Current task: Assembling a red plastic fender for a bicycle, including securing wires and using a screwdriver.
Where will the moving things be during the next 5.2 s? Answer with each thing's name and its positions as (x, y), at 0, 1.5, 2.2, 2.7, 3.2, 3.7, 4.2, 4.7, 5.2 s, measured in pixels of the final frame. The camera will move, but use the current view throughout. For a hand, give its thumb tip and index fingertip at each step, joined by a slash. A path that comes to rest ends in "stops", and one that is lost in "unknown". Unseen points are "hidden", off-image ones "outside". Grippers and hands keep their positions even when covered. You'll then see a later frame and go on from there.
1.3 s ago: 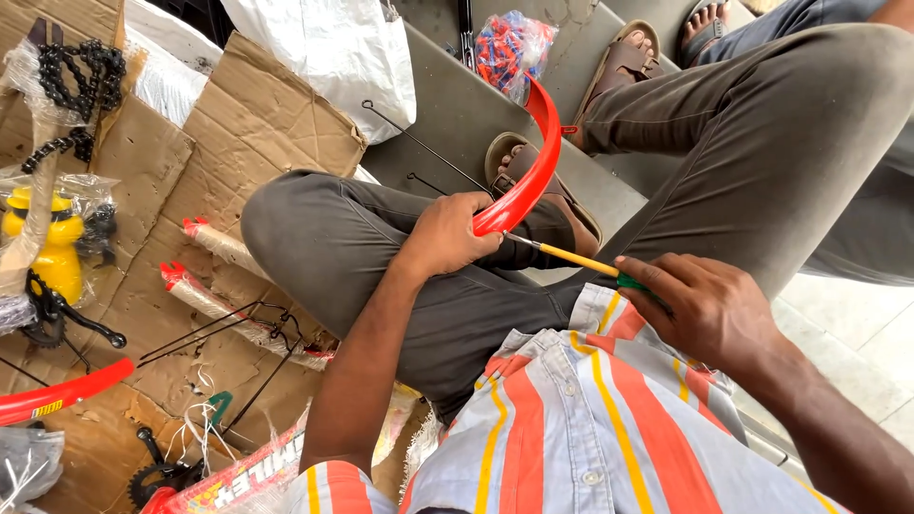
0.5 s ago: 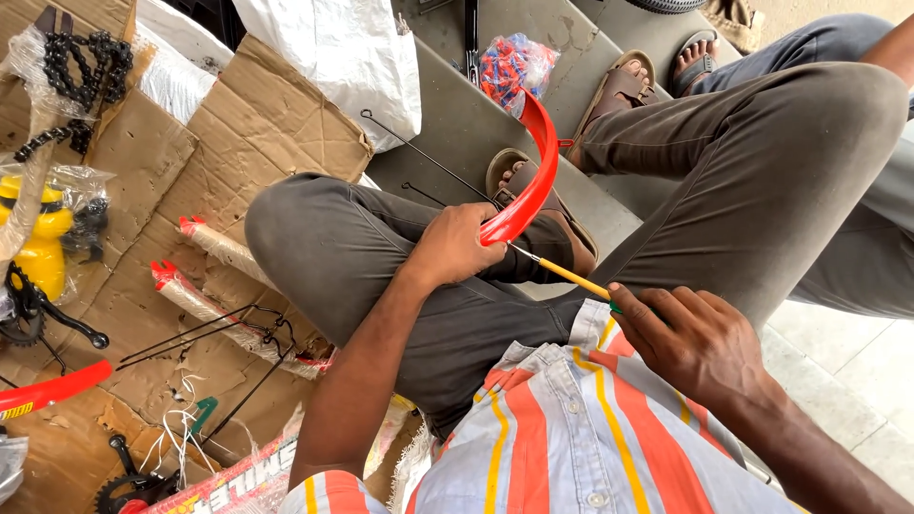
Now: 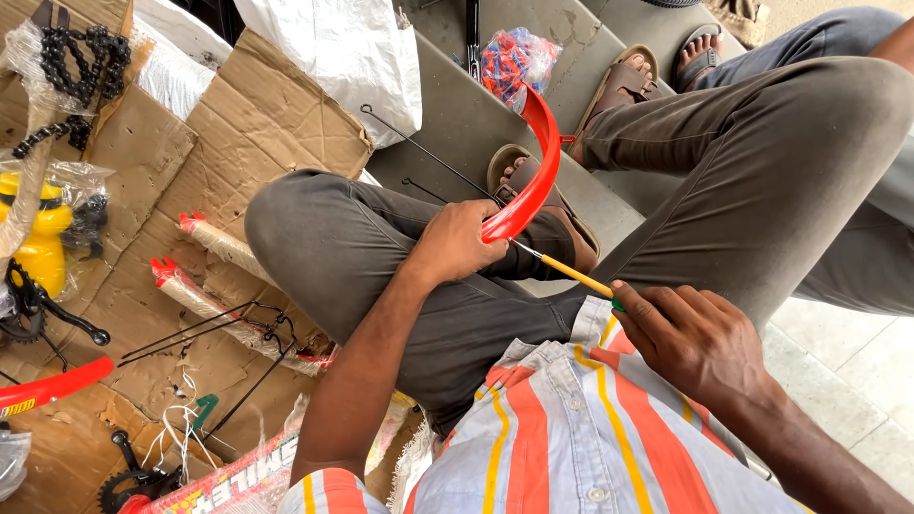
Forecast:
red plastic fender with black wire stay: (550, 163) (567, 91) (559, 62) (544, 58) (546, 60) (501, 87) (457, 122) (444, 124) (428, 126)
yellow screwdriver with green handle: (587, 281) (587, 271) (589, 269) (593, 263) (590, 263) (568, 278) (544, 301) (548, 311) (553, 297)
left hand: (500, 243)/(497, 226) (515, 227)/(499, 212) (516, 211)/(494, 207) (515, 209)/(488, 201) (515, 211)/(491, 198) (489, 243)/(465, 244) (457, 278)/(436, 281) stops
right hand: (625, 320)/(616, 287) (614, 311)/(627, 280) (616, 296)/(615, 291) (627, 299)/(618, 275) (623, 296)/(615, 272) (605, 318)/(610, 284) (598, 334)/(579, 298) (596, 331)/(578, 324) (599, 335)/(600, 304)

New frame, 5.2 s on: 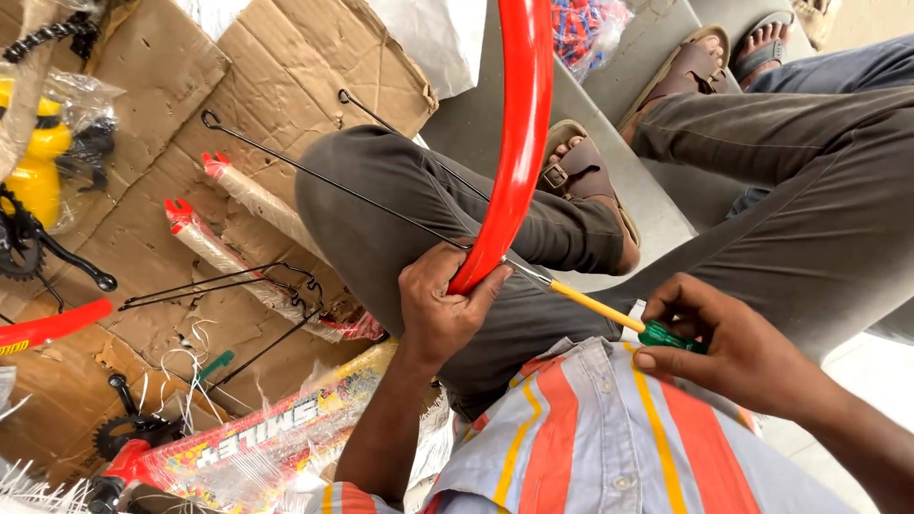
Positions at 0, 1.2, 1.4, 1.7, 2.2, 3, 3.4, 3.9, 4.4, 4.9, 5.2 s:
red plastic fender with black wire stay: (527, 97) (512, 91) (518, 93) (523, 97) (529, 102) (535, 98) (547, 92) (548, 78) (527, 77) (525, 99) (519, 92)
yellow screwdriver with green handle: (600, 307) (590, 295) (591, 289) (593, 282) (591, 288) (601, 294) (616, 283) (601, 292) (574, 282) (572, 288) (566, 279)
left hand: (509, 269)/(485, 265) (500, 253)/(477, 260) (502, 249)/(477, 256) (506, 252)/(484, 254) (504, 253)/(481, 263) (503, 255)/(483, 258) (509, 249)/(490, 248) (516, 253)/(502, 239) (486, 250)/(481, 225) (492, 248)/(481, 227) (493, 247)/(481, 235)
right hand: (643, 356)/(647, 325) (625, 318)/(603, 311) (627, 330)/(629, 294) (649, 320)/(628, 278) (634, 340)/(622, 287) (638, 313)/(616, 305) (652, 304)/(637, 271) (634, 326)/(618, 294) (615, 325)/(602, 279) (601, 326)/(595, 285) (598, 315)/(587, 280)

